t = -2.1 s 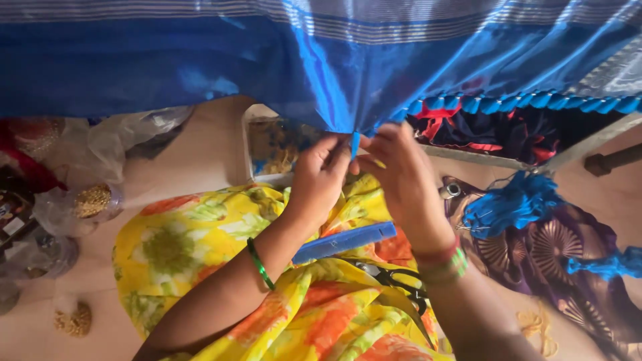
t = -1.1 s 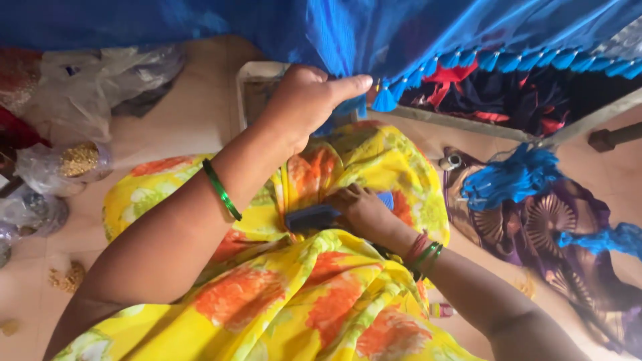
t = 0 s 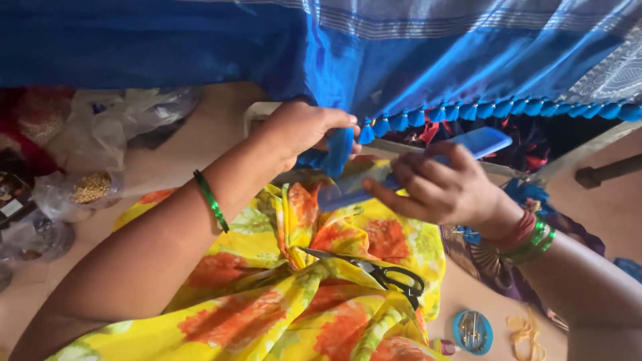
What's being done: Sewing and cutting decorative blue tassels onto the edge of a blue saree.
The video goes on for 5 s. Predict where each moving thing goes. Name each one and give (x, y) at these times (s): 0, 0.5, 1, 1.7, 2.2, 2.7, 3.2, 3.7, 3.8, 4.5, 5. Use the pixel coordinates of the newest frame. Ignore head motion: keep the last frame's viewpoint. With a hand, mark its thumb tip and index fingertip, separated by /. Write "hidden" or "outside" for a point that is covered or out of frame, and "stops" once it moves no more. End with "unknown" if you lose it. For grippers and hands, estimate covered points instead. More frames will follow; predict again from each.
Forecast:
blue plastic comb: (413, 168) (424, 136) (330, 241) (319, 222) stops
small blue thread bundle: (336, 150) (334, 160) (341, 149) (320, 128) (322, 137) (350, 145) (340, 141) (337, 137) (337, 135) (340, 133) (331, 128)
silver thread strand: hidden hidden hidden hidden hidden hidden hidden hidden hidden (333, 97) (293, 122)
blue saree with tassels: (336, 50) (334, 52) (328, 44) (298, 15) (297, 2) (288, 11) (274, 13) (263, 7) (260, 4) (267, 2) (280, 33)
left hand: (352, 117)/(354, 131) (356, 118)/(357, 130) (353, 124)/(358, 134) (340, 121)/(337, 124) (332, 135)/(326, 128) (351, 130)/(358, 137) (349, 128)/(350, 128) (346, 124)/(346, 126) (348, 123)/(347, 127) (337, 124)/(343, 123) (326, 109)/(336, 114)
right hand: (389, 174)/(365, 168) (390, 154)/(373, 139) (354, 235)/(331, 215) (347, 128)/(337, 131) (344, 114)/(335, 107) (351, 151)/(338, 162) outside outside outside (344, 77)/(330, 69) (401, 152)/(397, 145)

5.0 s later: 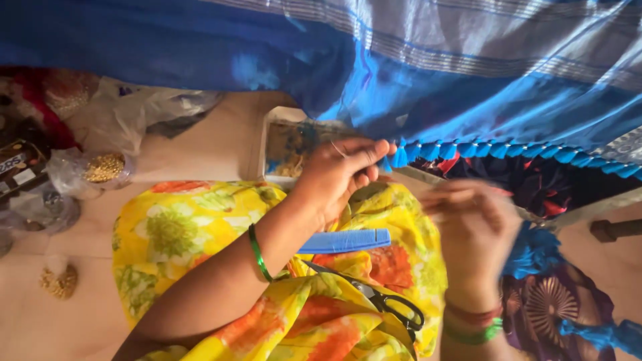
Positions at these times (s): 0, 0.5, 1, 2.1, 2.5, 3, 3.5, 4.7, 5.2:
small blue thread bundle: (383, 163) (402, 166) (400, 172) (405, 181) (387, 175) (380, 176) (373, 177) (391, 187) (412, 182)
silver thread strand: (346, 152) (396, 155) (396, 168) (412, 172) (387, 155) (385, 157) (384, 158) (394, 163) (387, 149)
blue saree with tassels: (346, 65) (372, 63) (363, 68) (382, 58) (370, 47) (369, 42) (383, 56) (397, 82) (406, 68)
left hand: (382, 145)/(390, 149) (386, 149)/(393, 153) (392, 154)/(398, 158) (393, 169)/(390, 174) (388, 167)/(383, 169) (376, 156)/(384, 145) (372, 163)/(376, 156) (383, 167)/(384, 160) (385, 157)/(385, 148)
right hand: (454, 199)/(451, 191) outside/(634, 209) (383, 197)/(410, 182) (438, 172)/(443, 167) (400, 156)/(386, 142) (385, 135)/(384, 131) (394, 167)/(396, 158) (423, 173)/(422, 165) (392, 137)/(388, 131)

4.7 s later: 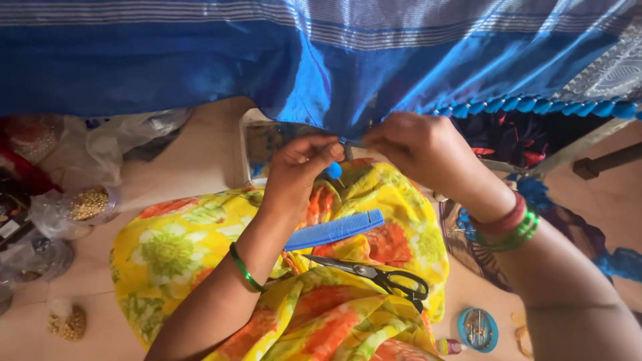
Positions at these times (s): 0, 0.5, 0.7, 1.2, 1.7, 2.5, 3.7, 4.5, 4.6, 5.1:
small blue thread bundle: (333, 167) (335, 160) (313, 138) (331, 143) (343, 147) stops
silver thread strand: (346, 142) (331, 130) (332, 128) (340, 128) (332, 129) (346, 138) (348, 140) (337, 134) stops
blue saree with tassels: (331, 60) (331, 44) (317, 45) (334, 52) (331, 56) (327, 54) (325, 56) (335, 59) stops
left hand: (338, 149)/(339, 141) (331, 139)/(329, 130) (330, 133)/(323, 125) (334, 148)/(325, 143) (321, 134)/(314, 131) (337, 145)/(339, 136) (339, 145)/(338, 148) (334, 158)/(332, 148) (329, 137)/(344, 119) (326, 141)/(321, 136)
right hand: (374, 148)/(370, 139) (334, 116)/(328, 112) (336, 110)/(335, 99) (350, 131)/(348, 132) (343, 135)/(346, 135) (364, 162)/(353, 152) (352, 147)/(352, 131) (349, 146)/(347, 141) (349, 147)/(346, 138) (362, 149)/(350, 138)

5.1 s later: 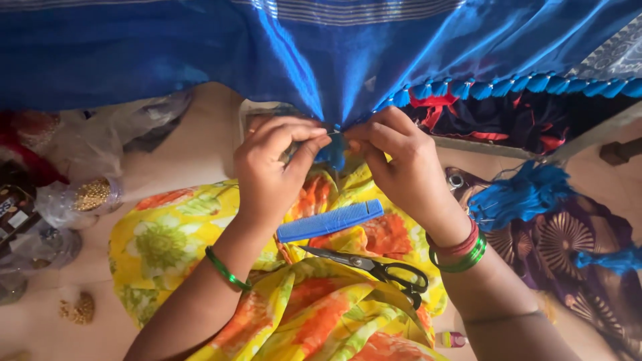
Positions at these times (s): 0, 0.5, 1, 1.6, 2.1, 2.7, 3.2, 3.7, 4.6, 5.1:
black-handled scissors: (373, 267) (373, 267) (373, 267) (373, 267) (373, 267) (373, 267) (373, 267) (363, 270) (399, 211) (413, 202)
small blue thread bundle: (333, 150) (333, 150) (333, 150) (333, 150) (333, 150) (333, 150) (333, 150) (308, 142) (302, 139) (293, 152)
silver thread strand: (334, 130) (337, 128) (333, 130) (340, 135) (347, 141) (345, 132) (332, 140) (323, 137) (315, 141) hidden
blue saree with tassels: (331, 50) (325, 44) (326, 45) (312, 43) (324, 45) (328, 47) (317, 54) (316, 59) (292, 59) (296, 50)
left hand: (324, 137)/(318, 132) (323, 128)/(320, 127) (335, 141)/(332, 134) (320, 137)/(315, 133) (339, 144)/(332, 139) (325, 129)/(317, 131) (324, 152)/(321, 152) (320, 151)/(317, 150) (309, 137)/(304, 142) (313, 108)/(306, 106)
right hand: (363, 144)/(350, 133) (370, 137)/(353, 127) (348, 128)/(344, 121) (342, 141)/(329, 123) (359, 138)/(362, 133) (375, 137)/(382, 136) (351, 165)/(345, 160) (395, 295)/(386, 277) (431, 255)/(425, 248) (433, 246)/(436, 229)

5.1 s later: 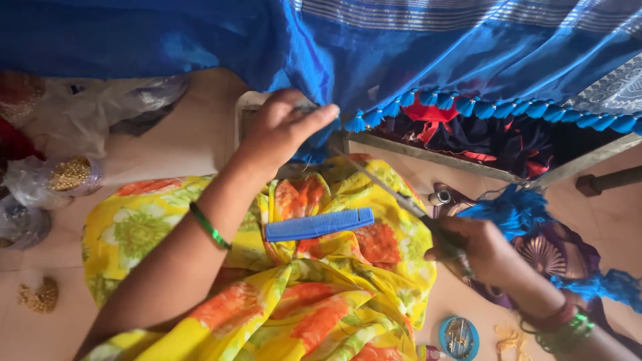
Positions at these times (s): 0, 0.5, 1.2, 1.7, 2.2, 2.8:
black-handled scissors: (416, 212) (425, 168) (405, 152) (402, 222) (364, 262) (364, 262)
small blue thread bundle: (319, 145) (329, 142) (329, 146) (302, 151) (310, 156) hidden
blue saree with tassels: (326, 48) (324, 43) (313, 41) (308, 60) (308, 60) (336, 67)
left hand: (330, 108)/(322, 106) (336, 132)/(343, 134) (334, 136)/(341, 138) (296, 139)/(305, 141) (293, 136)/(305, 136) (348, 129)/(342, 147)
right hand: (428, 257)/(433, 241) (438, 218)/(450, 190) (419, 207)/(444, 181) (412, 255)/(414, 234) (323, 206)/(316, 180) (396, 144)/(400, 137)

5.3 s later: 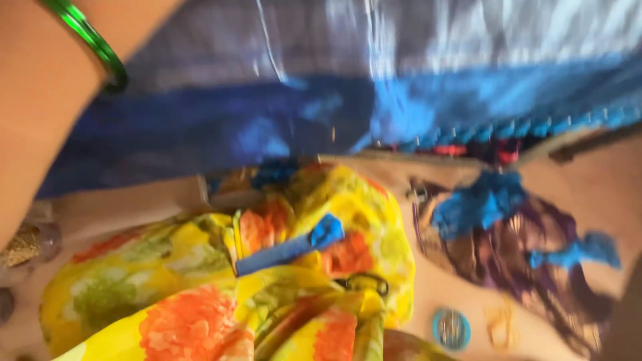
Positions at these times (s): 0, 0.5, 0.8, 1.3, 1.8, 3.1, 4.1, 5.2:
blue plastic comb: (286, 250) (286, 250) (286, 250) (286, 250) (287, 239) (320, 275) stops
small blue thread bundle: (326, 231) (326, 231) (326, 231) (326, 231) (323, 221) (324, 203) (373, 190) (384, 170)
blue saree with tassels: (336, 85) (336, 85) (336, 85) (336, 85) (336, 85) (336, 85) (321, 72) (306, 75)

